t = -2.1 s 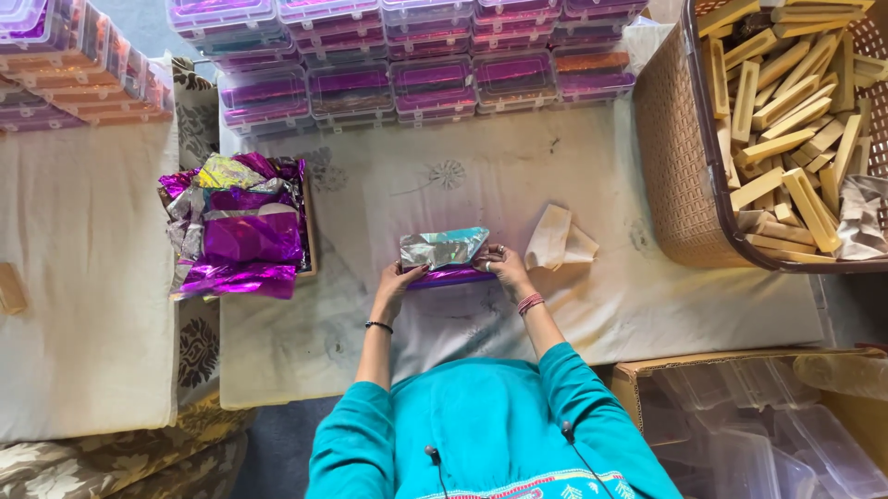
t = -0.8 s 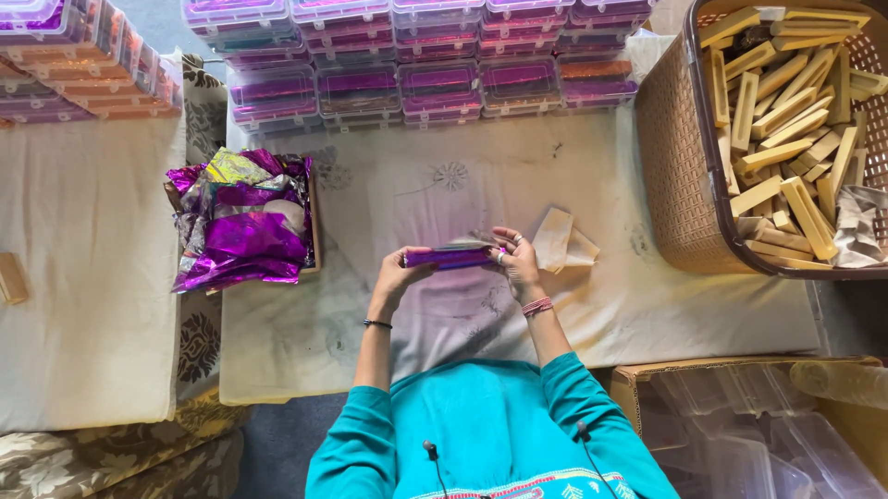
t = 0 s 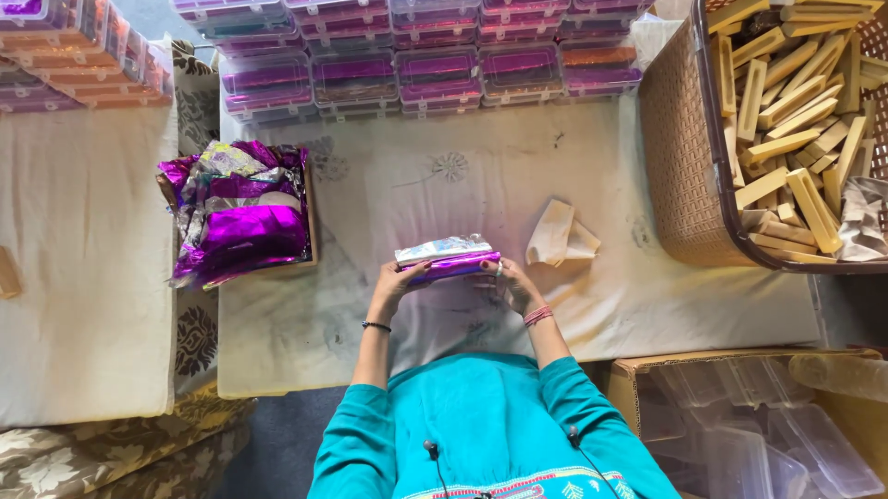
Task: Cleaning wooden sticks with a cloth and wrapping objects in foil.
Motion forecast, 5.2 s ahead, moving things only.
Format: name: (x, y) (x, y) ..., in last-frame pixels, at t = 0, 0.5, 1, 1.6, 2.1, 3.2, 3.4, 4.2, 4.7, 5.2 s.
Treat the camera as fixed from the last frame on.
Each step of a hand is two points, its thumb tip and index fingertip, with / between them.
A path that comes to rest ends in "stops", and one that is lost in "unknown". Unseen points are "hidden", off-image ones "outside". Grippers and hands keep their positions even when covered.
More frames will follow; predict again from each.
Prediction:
purple foil-wrapped stick: (448, 261) (452, 264) (456, 260) (458, 261) (460, 262) (345, 207) (333, 209) (338, 211) stops
left hand: (425, 264)/(427, 261) (428, 266)/(432, 262) (436, 267)/(438, 260) (433, 265)/(434, 254) (432, 265)/(433, 257) (351, 236)/(336, 243) (349, 236)/(331, 240) (355, 238)/(329, 240) (371, 244)/(330, 236) (432, 253)/(393, 227)
right hand: (486, 263)/(478, 259) (486, 263)/(481, 258) (491, 255)/(485, 253) (491, 252)/(485, 248) (486, 256)/(483, 250) (505, 266)/(499, 259) (504, 266)/(498, 259) (505, 267)/(498, 260) (539, 253)/(541, 243) (768, 218)/(784, 202)

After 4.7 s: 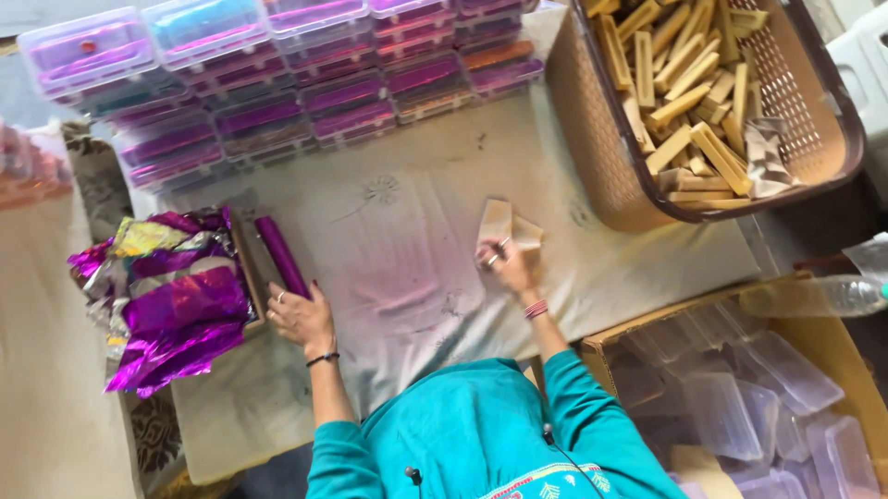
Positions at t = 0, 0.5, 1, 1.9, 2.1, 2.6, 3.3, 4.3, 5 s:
beige cleaning cloth: (506, 229) (506, 229) (506, 229) (506, 229) (506, 229) (506, 229) (384, 226) (390, 192) (376, 207)
wooden stick: hidden hidden hidden (460, 205) (420, 239) (373, 260) (391, 214) (378, 214) (369, 212)
wooden stick: hidden hidden hidden (450, 214) (414, 251) (423, 266) hidden (396, 286) (396, 286)
left hand: (315, 284)/(270, 285) (376, 279)/(329, 263) (438, 293)/(405, 259) (435, 219)/(428, 199) (411, 228)/(413, 220) (342, 244)/(355, 241) (360, 227)/(400, 232) (357, 221)/(386, 244) (359, 228)/(365, 208)
right hand: (483, 252)/(482, 242) (676, 172)/(687, 154) (630, 140)/(645, 135) (485, 249)/(475, 246) (452, 266)/(444, 265) (462, 266)/(466, 265) (401, 259)/(380, 239) (386, 206)/(376, 194) (376, 254)/(368, 222)

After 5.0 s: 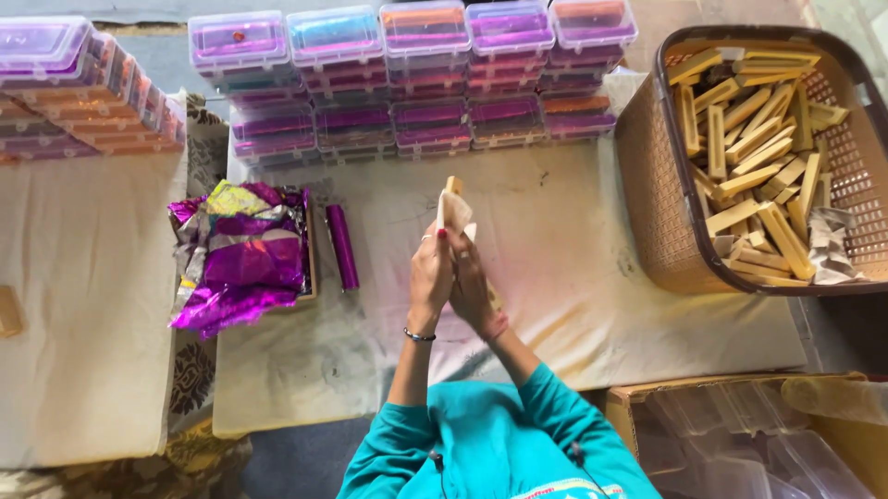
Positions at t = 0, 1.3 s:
beige cleaning cloth: (455, 216) (484, 201)
wooden stick: (450, 219) (478, 226)
left hand: (440, 230)/(444, 214) (464, 239)/(462, 235)
right hand: (446, 259)/(447, 228) (500, 204)/(484, 198)

